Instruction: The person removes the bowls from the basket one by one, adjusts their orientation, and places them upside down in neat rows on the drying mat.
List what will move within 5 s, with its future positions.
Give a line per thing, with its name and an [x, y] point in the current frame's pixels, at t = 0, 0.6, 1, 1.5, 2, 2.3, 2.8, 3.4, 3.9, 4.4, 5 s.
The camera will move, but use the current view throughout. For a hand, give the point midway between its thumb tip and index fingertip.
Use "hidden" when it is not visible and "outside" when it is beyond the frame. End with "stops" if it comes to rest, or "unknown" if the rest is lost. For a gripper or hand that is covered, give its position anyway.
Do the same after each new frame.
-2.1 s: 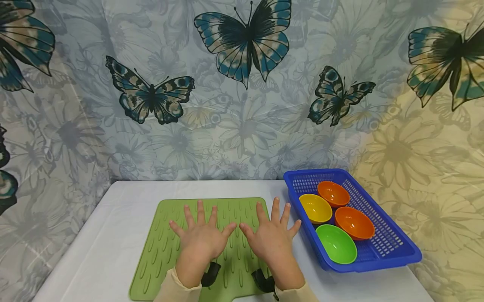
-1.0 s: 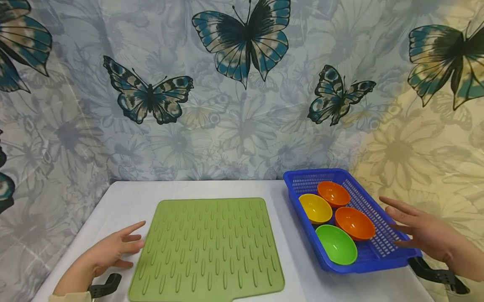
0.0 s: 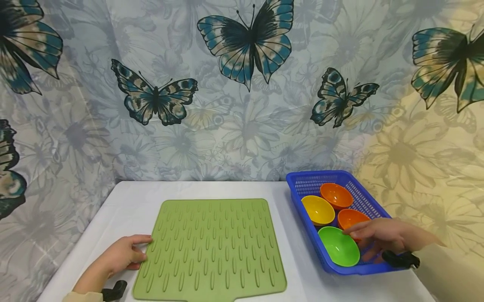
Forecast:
green plastic bowl: [339, 247] [340, 247] [339, 243] [343, 247] [353, 234] [354, 226] [345, 222] [326, 225] [302, 229] [283, 226] [254, 229]
left hand: [154, 251] [153, 251] [153, 251] [154, 251] [153, 252] [153, 251] [153, 251] [153, 251] [153, 252] [174, 227] [224, 218]
right hand: [357, 237] [350, 240] [355, 245] [362, 248] [365, 233] [367, 226] [363, 225] [347, 220] [318, 220] [300, 217] [275, 221]

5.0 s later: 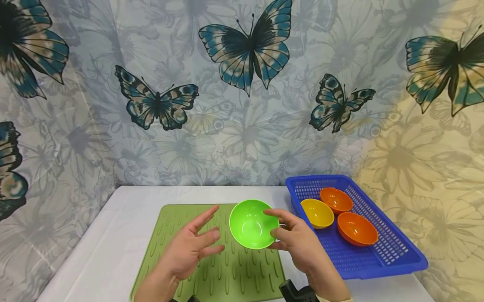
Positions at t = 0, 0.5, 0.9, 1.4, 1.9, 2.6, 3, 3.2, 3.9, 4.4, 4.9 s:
green plastic bowl: [254, 224] [246, 232] [246, 231] [244, 227] [243, 226] [240, 225] [233, 216] [236, 216] [244, 234] stops
left hand: [224, 220] [233, 224] [234, 225] [233, 222] [231, 218] [229, 219] [228, 223] [231, 229] [238, 246] [246, 250] [249, 250]
right hand: [275, 222] [265, 229] [266, 227] [264, 224] [263, 222] [269, 213] [280, 202] [280, 203] [268, 216] [266, 221] [264, 223]

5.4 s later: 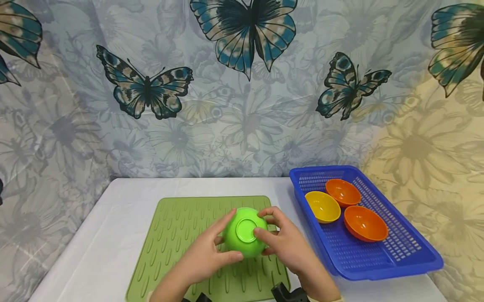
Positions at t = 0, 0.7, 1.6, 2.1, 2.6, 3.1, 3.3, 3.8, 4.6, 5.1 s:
green plastic bowl: [246, 232] [241, 232] [240, 234] [225, 228] [190, 202] [178, 205] [176, 207] [173, 209] stops
left hand: [245, 232] [242, 232] [242, 232] [227, 225] [192, 198] [178, 199] [176, 202] [173, 204] [178, 204] [179, 204]
right hand: [263, 223] [255, 228] [252, 229] [239, 224] [203, 198] [190, 200] [188, 202] [185, 204] stops

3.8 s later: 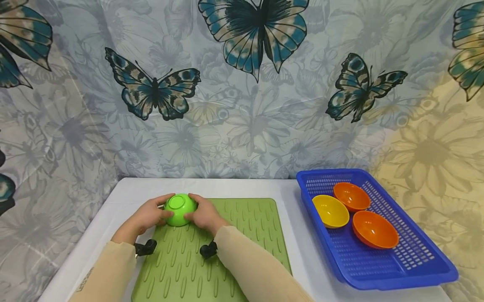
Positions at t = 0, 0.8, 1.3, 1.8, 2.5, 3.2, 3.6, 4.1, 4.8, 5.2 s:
right hand: [191, 206] [192, 206] [194, 207] [195, 209] [208, 197] [295, 171] [354, 190] [408, 214] [405, 220] [387, 222]

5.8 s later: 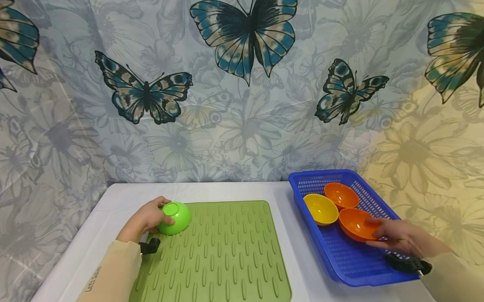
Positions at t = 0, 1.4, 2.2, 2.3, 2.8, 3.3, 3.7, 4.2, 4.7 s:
orange plastic bowl: [360, 226] [368, 217] [354, 220] [351, 220] [323, 227] [285, 241] [274, 247] [270, 246] [267, 245]
left hand: [179, 214] [178, 215] [177, 212] [176, 210] [234, 217] [255, 232] [260, 238] stops
right hand: [380, 231] [388, 217] [371, 221] [367, 220] [338, 224] [301, 238] [291, 241] [287, 241] [285, 242]

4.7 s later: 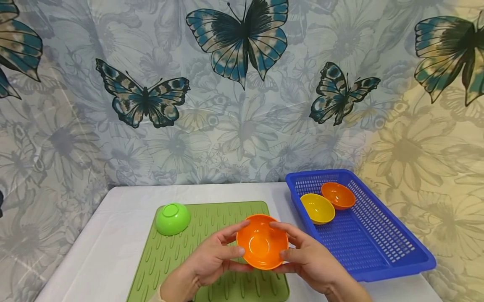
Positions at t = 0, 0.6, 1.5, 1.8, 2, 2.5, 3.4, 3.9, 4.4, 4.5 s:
orange plastic bowl: [262, 242] [253, 239] [253, 242] [255, 243] [256, 243] [259, 256] [264, 268] stops
left hand: [255, 237] [249, 236] [251, 249] [253, 259] [255, 268] [258, 285] outside outside outside outside
right hand: [280, 239] [301, 219] [301, 220] [300, 222] [297, 224] [292, 230] [281, 244] [278, 251] stops

